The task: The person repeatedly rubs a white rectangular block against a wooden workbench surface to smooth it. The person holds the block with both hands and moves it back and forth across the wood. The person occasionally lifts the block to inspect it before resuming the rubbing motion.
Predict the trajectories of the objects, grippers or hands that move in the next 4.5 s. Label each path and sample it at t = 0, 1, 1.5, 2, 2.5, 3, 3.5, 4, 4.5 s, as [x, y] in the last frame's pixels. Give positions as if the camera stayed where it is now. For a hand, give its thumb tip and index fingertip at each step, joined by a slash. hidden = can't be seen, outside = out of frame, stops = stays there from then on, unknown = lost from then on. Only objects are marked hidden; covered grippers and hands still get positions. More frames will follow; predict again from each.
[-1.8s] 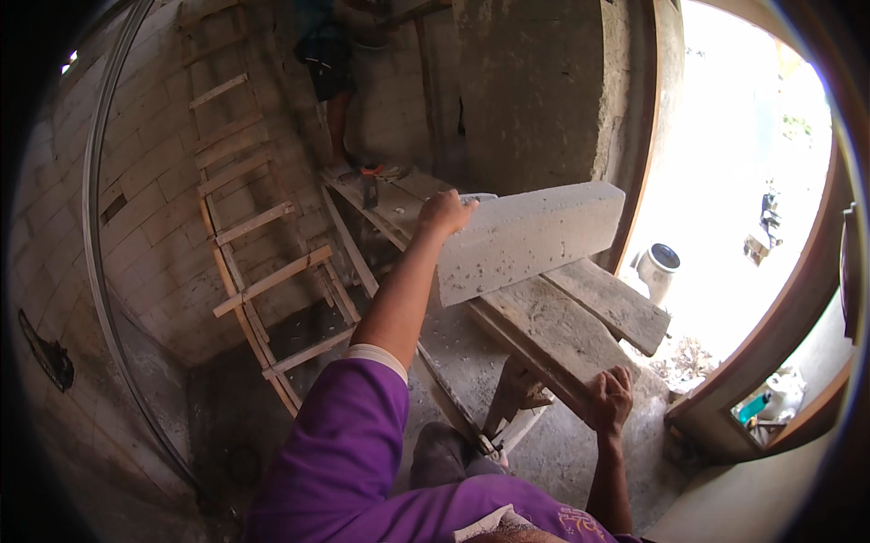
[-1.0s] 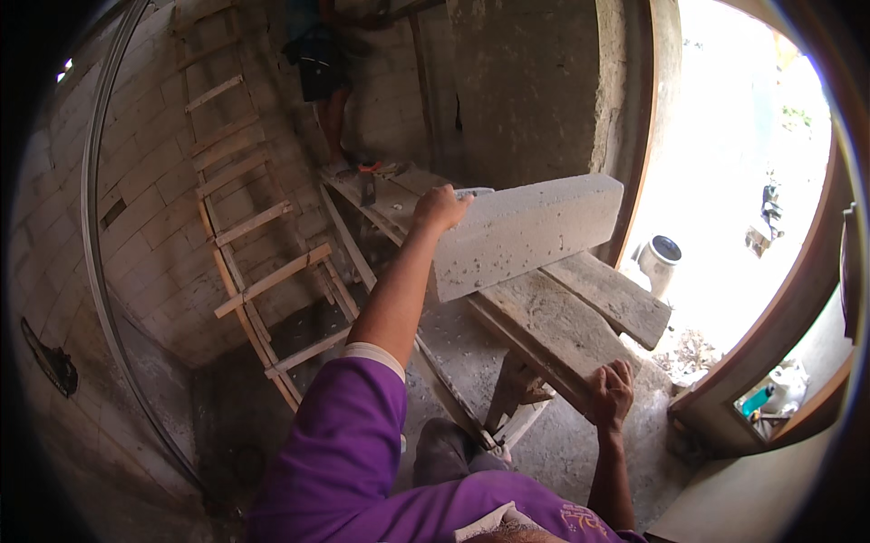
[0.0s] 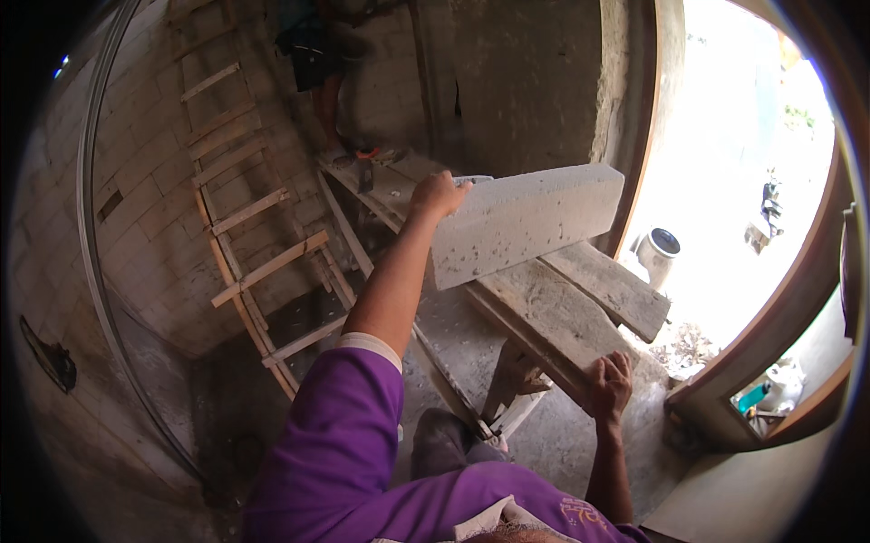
small white cut block: [476, 179] [476, 179] [476, 179] [476, 179] [476, 179] [456, 185] [457, 189] [453, 181] [448, 188]
left hand: [468, 185]/[447, 183] [461, 182]/[441, 182] [455, 182]/[441, 186] [460, 187]/[459, 184] [447, 183]/[443, 186] [439, 200]/[425, 170] [424, 171]/[431, 187] [423, 177]/[422, 178] [422, 174]/[431, 192]
right hand: [601, 364]/[603, 359] [597, 364]/[600, 358] [599, 364]/[602, 359] [617, 357]/[618, 353] [608, 369]/[611, 363] [602, 376]/[606, 370] [602, 385]/[607, 379] stops

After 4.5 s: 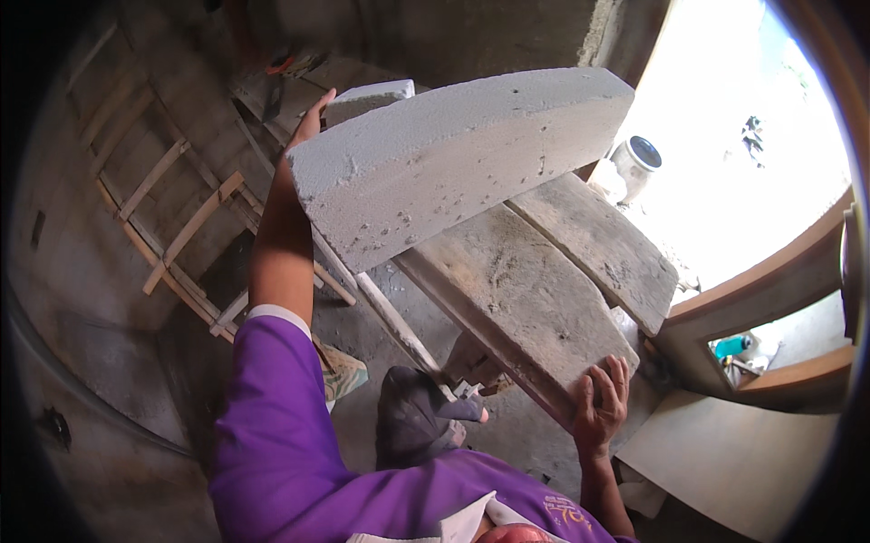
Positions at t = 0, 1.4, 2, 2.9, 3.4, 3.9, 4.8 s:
small white cut block: [368, 100] [227, 105] [516, 111] [653, 284] [639, 277] stops
left hand: [328, 88]/[347, 107] [197, 143]/[220, 124] [410, 180]/[373, 123] [640, 244]/[639, 245] [591, 215]/[584, 215] [439, 157]/[390, 102] [452, 158]/[395, 94]
right hand: [585, 382]/[592, 371] [570, 375]/[578, 366] [556, 358]/[568, 351] [558, 362]/[578, 349] [568, 361]/[581, 355] [581, 356]/[587, 350] [577, 353]/[591, 343]

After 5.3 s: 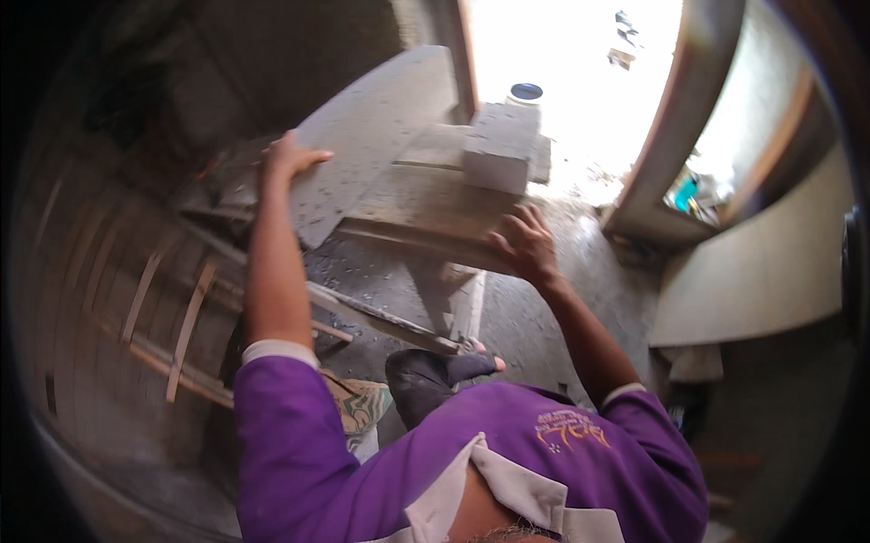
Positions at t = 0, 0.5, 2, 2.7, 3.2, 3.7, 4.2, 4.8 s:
right hand: [495, 236]/[504, 221] [492, 232]/[501, 220] [515, 224]/[517, 217] [517, 222]/[518, 216] stops

